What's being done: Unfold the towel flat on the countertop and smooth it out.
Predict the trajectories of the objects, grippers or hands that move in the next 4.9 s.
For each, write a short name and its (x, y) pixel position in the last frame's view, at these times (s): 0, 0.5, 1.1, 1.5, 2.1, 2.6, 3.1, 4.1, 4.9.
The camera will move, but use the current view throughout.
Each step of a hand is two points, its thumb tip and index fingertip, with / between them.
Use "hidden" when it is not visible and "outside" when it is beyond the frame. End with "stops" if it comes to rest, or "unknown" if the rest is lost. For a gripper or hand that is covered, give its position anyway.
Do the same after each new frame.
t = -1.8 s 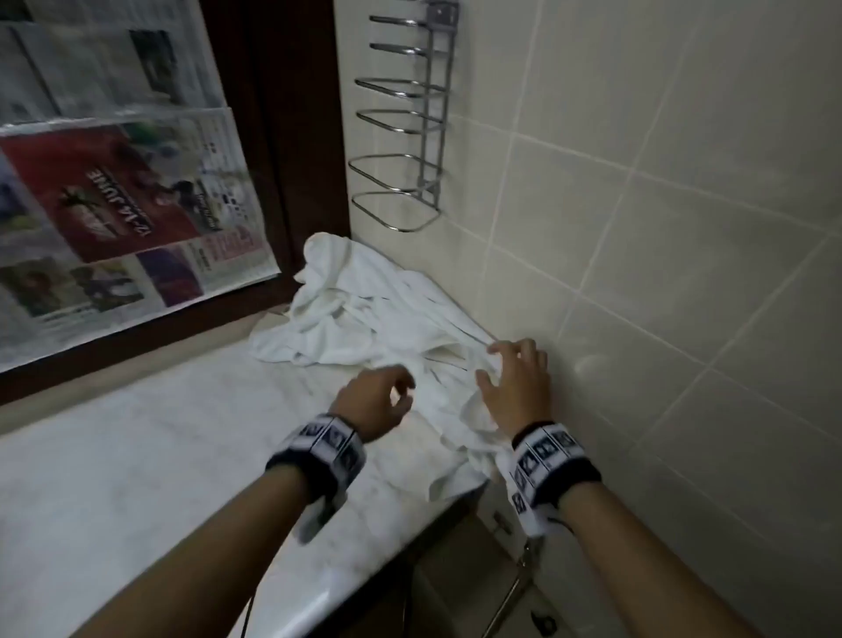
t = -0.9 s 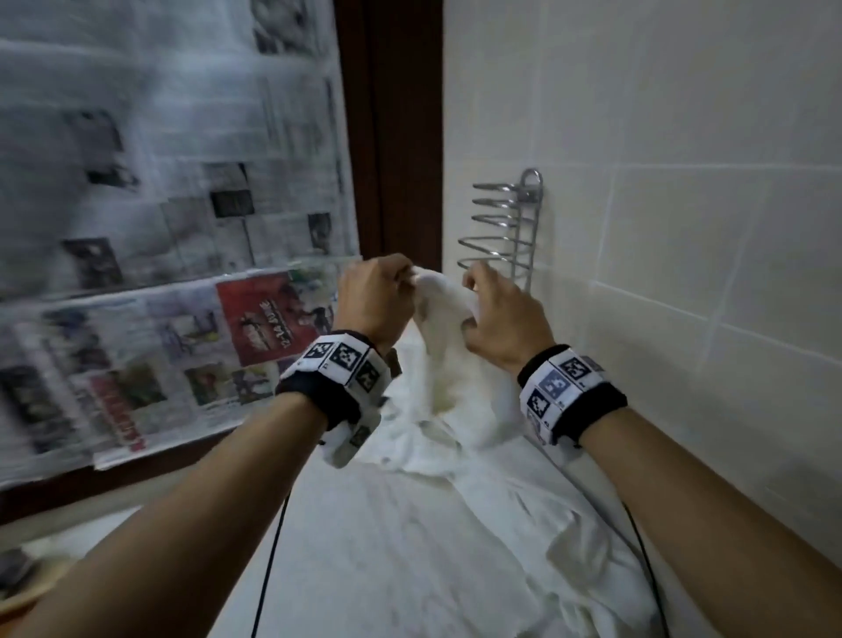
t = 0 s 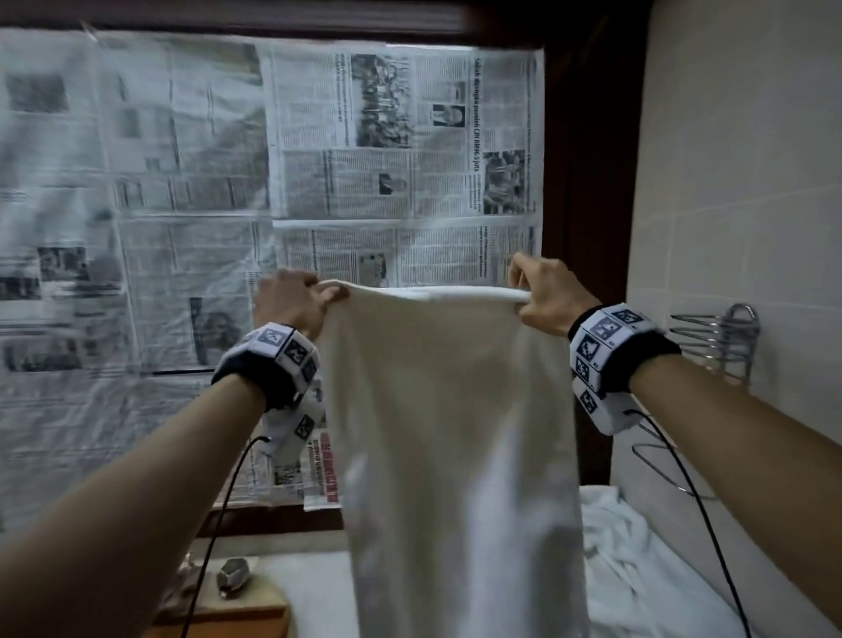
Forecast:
white hand towel: (458, 480) (410, 515) (413, 485) outside outside outside outside outside outside
left hand: (344, 281)/(328, 296) (307, 300)/(293, 318) (288, 199)/(267, 225) (342, 406)/(339, 420) outside outside outside outside outside
right hand: (524, 305)/(514, 290) (547, 295)/(535, 304) (548, 211)/(536, 227) (507, 401)/(503, 411) outside outside outside outside outside

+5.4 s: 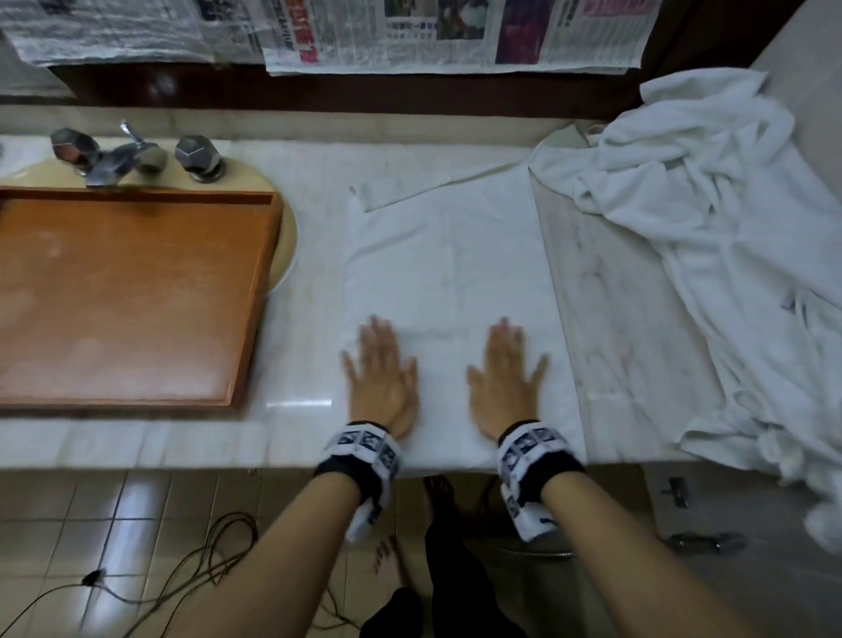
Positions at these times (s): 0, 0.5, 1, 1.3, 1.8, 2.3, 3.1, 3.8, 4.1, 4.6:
left hand: (405, 356)/(383, 324) (425, 302)/(409, 276) (399, 239)/(366, 227) (408, 219)/(383, 207) (430, 178)/(414, 168) (386, 182)/(371, 166) (397, 236)/(384, 214) (456, 326)/(449, 296) (405, 343)/(387, 311) (448, 387)/(436, 351)
right hand: (475, 365)/(499, 327) (479, 309)/(493, 279) (514, 250)/(541, 232) (502, 232)/(523, 212) (466, 213)/(471, 187) (490, 190)/(511, 169) (496, 251)/(513, 224) (448, 356)/(447, 315) (489, 360)/(502, 323) (455, 402)/(453, 362)

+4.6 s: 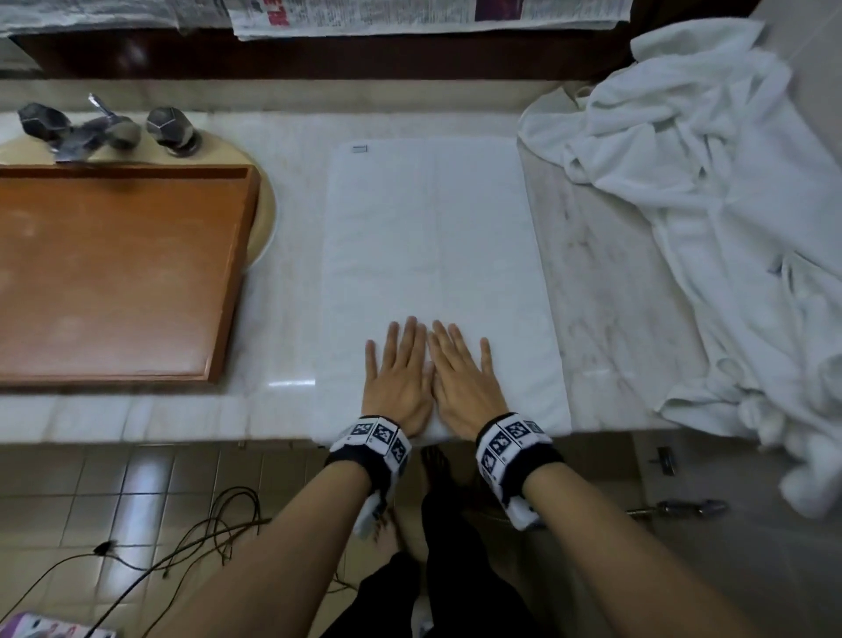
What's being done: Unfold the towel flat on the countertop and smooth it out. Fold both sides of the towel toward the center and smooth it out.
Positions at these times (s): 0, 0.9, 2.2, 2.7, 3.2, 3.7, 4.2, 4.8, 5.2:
white hand towel: (438, 292) (438, 292) (438, 292) (440, 316) (438, 300) (425, 299) (393, 302) (397, 311) (398, 311)
left hand: (427, 357)/(416, 322) (424, 321)/(408, 289) (389, 211)/(377, 184) (374, 205)/(356, 177) (476, 178)/(452, 215) (445, 198)/(429, 210) (341, 220)/(336, 242) (326, 210)/(328, 224) (319, 214)/(324, 230)
right hand: (434, 371)/(433, 332) (445, 328)/(456, 289) (473, 209)/(483, 182) (516, 148)/(510, 143) (441, 109)/(432, 105) (437, 90)/(434, 99) (358, 113)/(362, 118) (361, 138)/(357, 140) (359, 139)/(355, 138)

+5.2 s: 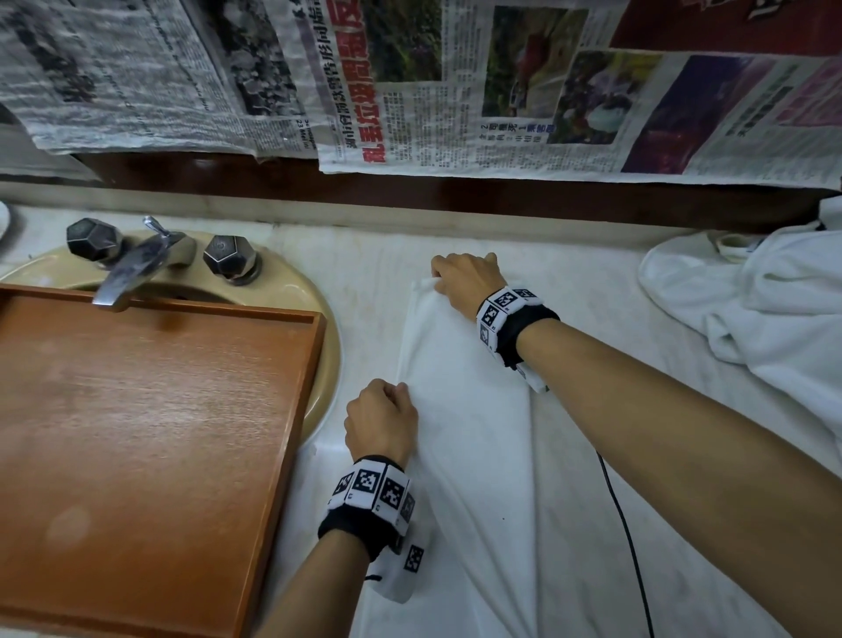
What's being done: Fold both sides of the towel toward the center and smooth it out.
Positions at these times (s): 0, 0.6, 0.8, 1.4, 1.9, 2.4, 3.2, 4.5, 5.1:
white hand towel: (467, 474) (462, 475) (459, 491) (461, 517) (465, 528) (459, 552) (457, 535) (456, 535) (458, 523)
left hand: (395, 382)/(397, 399) (407, 384)/(397, 406) (405, 387)/(393, 406) outside/(520, 633) outside outside outside outside outside
right hand: (446, 278)/(440, 274) (440, 391)/(422, 345) (487, 368)/(502, 318) (513, 583)/(512, 495) (515, 606)/(507, 526) outside/(510, 544) outside outside/(372, 637) (385, 580)/(372, 575)

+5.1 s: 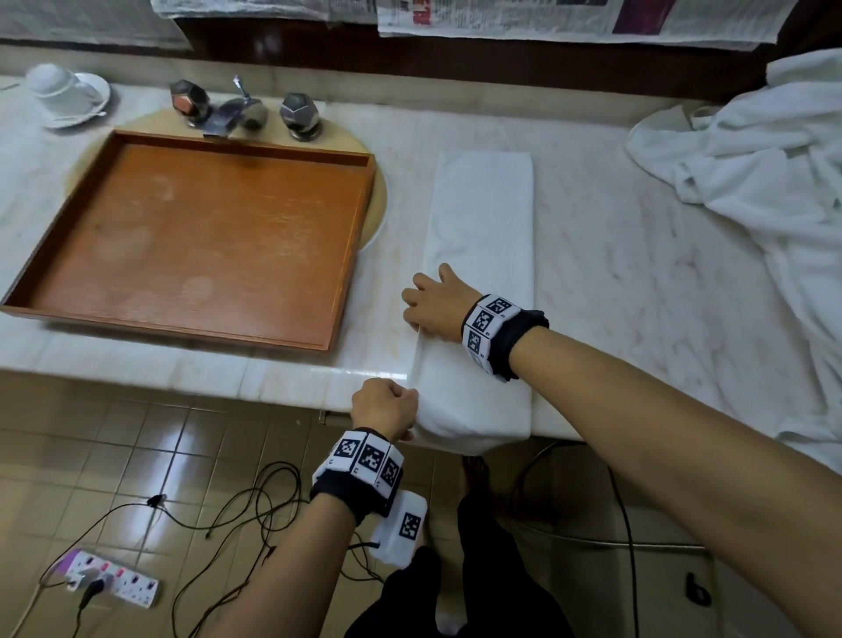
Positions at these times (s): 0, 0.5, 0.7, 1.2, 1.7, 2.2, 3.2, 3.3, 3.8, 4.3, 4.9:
white hand towel: (478, 303) (475, 300) (475, 300) (475, 300) (475, 300) (486, 270) (483, 278) (482, 275) (482, 275) (482, 276) (487, 253)
left hand: (409, 392)/(412, 407) (469, 319)/(446, 287) (458, 302)/(429, 279) (483, 237)/(457, 216) (458, 204)/(434, 188) (484, 217)/(476, 188) (478, 270)/(474, 237) (445, 272)/(438, 241) (449, 317)/(439, 281) (463, 341)/(461, 304) (467, 333)/(464, 293)
right hand: (429, 314)/(417, 320) (477, 297)/(483, 264) (491, 300)/(503, 265) (503, 263)/(509, 234) (505, 252)/(514, 222) (512, 216)/(526, 191) (509, 285)/(523, 251) (539, 282)/(562, 257) (502, 328)/(524, 292) (494, 347)/(509, 309) (497, 336)/(506, 297)

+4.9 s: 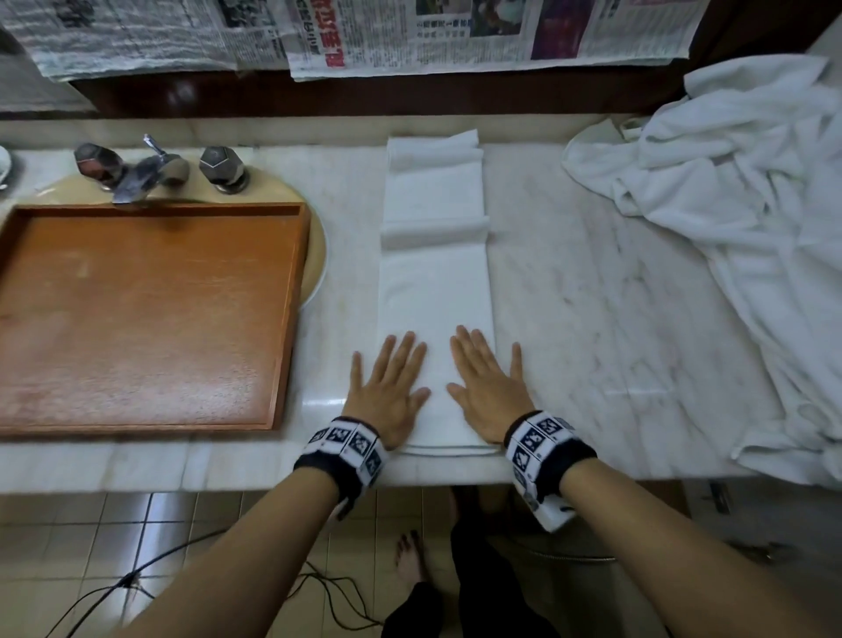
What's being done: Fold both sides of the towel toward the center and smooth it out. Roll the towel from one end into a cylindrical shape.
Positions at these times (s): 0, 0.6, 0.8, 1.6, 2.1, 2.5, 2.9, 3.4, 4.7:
left hand: (422, 384)/(414, 340) (406, 417)/(396, 373) (397, 417)/(380, 374) (411, 318)/(377, 305) (407, 307)/(386, 279) (396, 386)/(379, 345) (389, 424)/(384, 383) (398, 460)/(397, 448) (404, 441)/(396, 434)
right hand: (454, 382)/(459, 338) (475, 414)/(486, 369) (494, 414)/(509, 372) (459, 336)/(464, 303) (462, 340)/(466, 297) (474, 379)/(493, 336) (479, 421)/(488, 373) (478, 460)/(474, 448) (482, 445)/(492, 443)

